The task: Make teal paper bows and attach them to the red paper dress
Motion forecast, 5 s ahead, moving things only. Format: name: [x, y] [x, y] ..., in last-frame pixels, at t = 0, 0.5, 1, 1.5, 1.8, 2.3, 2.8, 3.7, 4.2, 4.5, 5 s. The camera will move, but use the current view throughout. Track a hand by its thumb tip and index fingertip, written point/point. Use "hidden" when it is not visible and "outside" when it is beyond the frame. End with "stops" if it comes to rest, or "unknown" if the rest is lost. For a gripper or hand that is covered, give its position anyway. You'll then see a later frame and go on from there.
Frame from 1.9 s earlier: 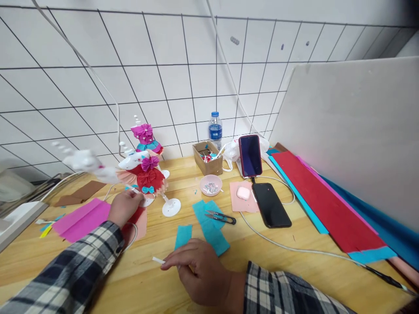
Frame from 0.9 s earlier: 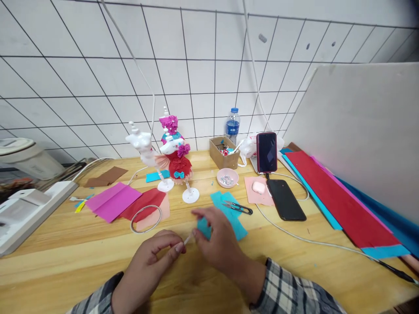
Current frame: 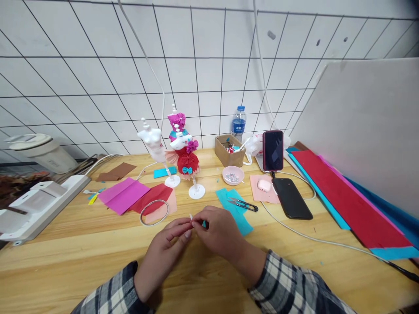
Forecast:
small white tape strip: [191, 218] [192, 225] [192, 228] [193, 227] [194, 223] hidden hidden [191, 230] [196, 228] [199, 227] [195, 223]
left hand: [192, 231]/[199, 228] [193, 230]/[195, 232] [193, 230]/[196, 234] [193, 231]/[198, 233] [190, 231]/[199, 235] [194, 233]/[200, 239] [195, 233]/[202, 235] [191, 230]/[198, 234] [192, 236]/[198, 240] [191, 239]/[199, 244] [185, 235]/[192, 241]
right hand: [195, 224]/[193, 225] [196, 229]/[192, 229] [197, 232]/[191, 229] [198, 232]/[191, 229] [197, 234]/[189, 231] [199, 231]/[195, 232] [199, 232]/[195, 231] [196, 231]/[192, 230] [199, 233]/[199, 233] [205, 223]/[204, 225] [202, 218]/[204, 220]

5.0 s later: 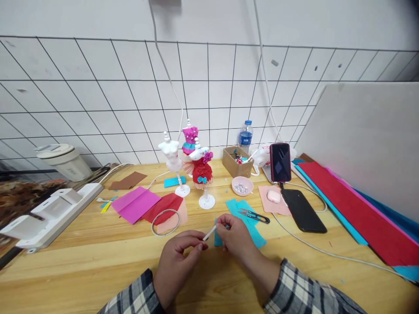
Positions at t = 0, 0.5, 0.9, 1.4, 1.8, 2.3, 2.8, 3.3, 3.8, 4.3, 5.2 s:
small white tape strip: [209, 233] [210, 238] [207, 234] [208, 233] [208, 238] [209, 229] [205, 244] [204, 252] [205, 238] hidden hidden
left hand: [201, 245]/[207, 251] [204, 246]/[209, 255] [200, 241]/[205, 249] [202, 241]/[209, 248] [204, 245]/[210, 252] [203, 238]/[207, 244] [202, 235]/[200, 244] [205, 243]/[201, 253] [201, 239]/[199, 249] [204, 242]/[202, 253] [194, 237]/[191, 247]
right hand: [216, 228]/[217, 230] [216, 230]/[216, 234] [242, 194]/[239, 186] [210, 227]/[206, 230] [212, 232]/[210, 235] [216, 225]/[214, 227] [215, 238]/[213, 248] [203, 246]/[207, 243] [210, 226]/[214, 228] [202, 241]/[207, 253] [250, 158]/[247, 159]

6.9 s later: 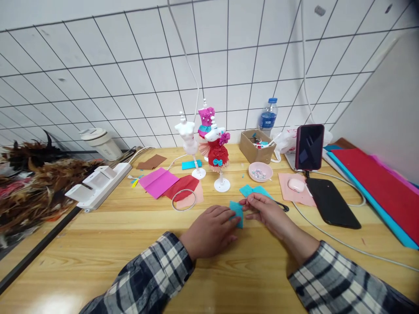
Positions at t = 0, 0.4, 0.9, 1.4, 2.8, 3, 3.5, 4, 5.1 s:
small teal paper piece: [237, 214] [230, 213] [232, 208] [231, 203] [225, 210] [227, 209] [228, 210] stops
left hand: [233, 238]/[240, 224] [228, 226]/[228, 217] [246, 237]/[243, 227] [245, 222]/[249, 216] [227, 224]/[229, 225] [225, 222]/[226, 226] stops
right hand: [247, 198]/[248, 204] [250, 210]/[252, 218] [256, 209]/[256, 216] [261, 197]/[258, 197] [234, 221]/[231, 225] [235, 221]/[232, 227] [234, 220]/[232, 224] stops

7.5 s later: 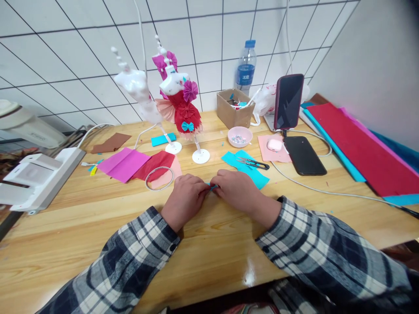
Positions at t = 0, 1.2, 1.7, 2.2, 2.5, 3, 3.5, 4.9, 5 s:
small teal paper piece: [212, 186] [214, 188] [215, 189] [206, 186] [206, 187] [210, 187] [199, 179] [207, 179] [207, 178]
left hand: [208, 189]/[211, 191] [209, 190]/[212, 190] [208, 190]/[211, 191] [208, 191]/[210, 179] [205, 188]/[208, 186] [202, 187]/[205, 189] [194, 182]/[196, 182] [205, 185]/[207, 185] [204, 186]/[206, 185]
right hand: [217, 187]/[217, 190] [219, 187]/[222, 185] [217, 190]/[216, 186] [214, 185]/[214, 187] [214, 185]/[213, 185] [216, 181]/[216, 182] [231, 176]/[228, 175] [205, 182]/[207, 186] [206, 182]/[208, 186]

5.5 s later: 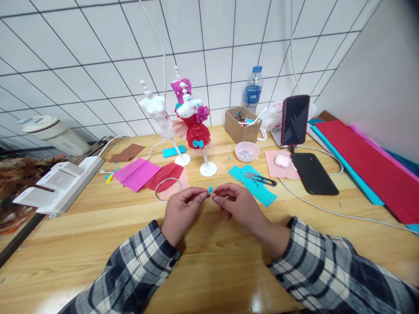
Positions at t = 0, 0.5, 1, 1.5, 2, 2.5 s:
small teal paper piece: [210, 190] [219, 208] [222, 217] [219, 206] [215, 194] [219, 205]
left hand: [207, 195]/[208, 194] [206, 206]/[215, 206] [215, 216]/[219, 219] [214, 212]/[214, 217] [212, 199]/[212, 202] [213, 206]/[215, 208]
right hand: [212, 199]/[213, 195] [217, 203]/[216, 204] [224, 205]/[222, 208] [226, 210]/[224, 213] [222, 203]/[222, 206] [218, 203]/[216, 204]

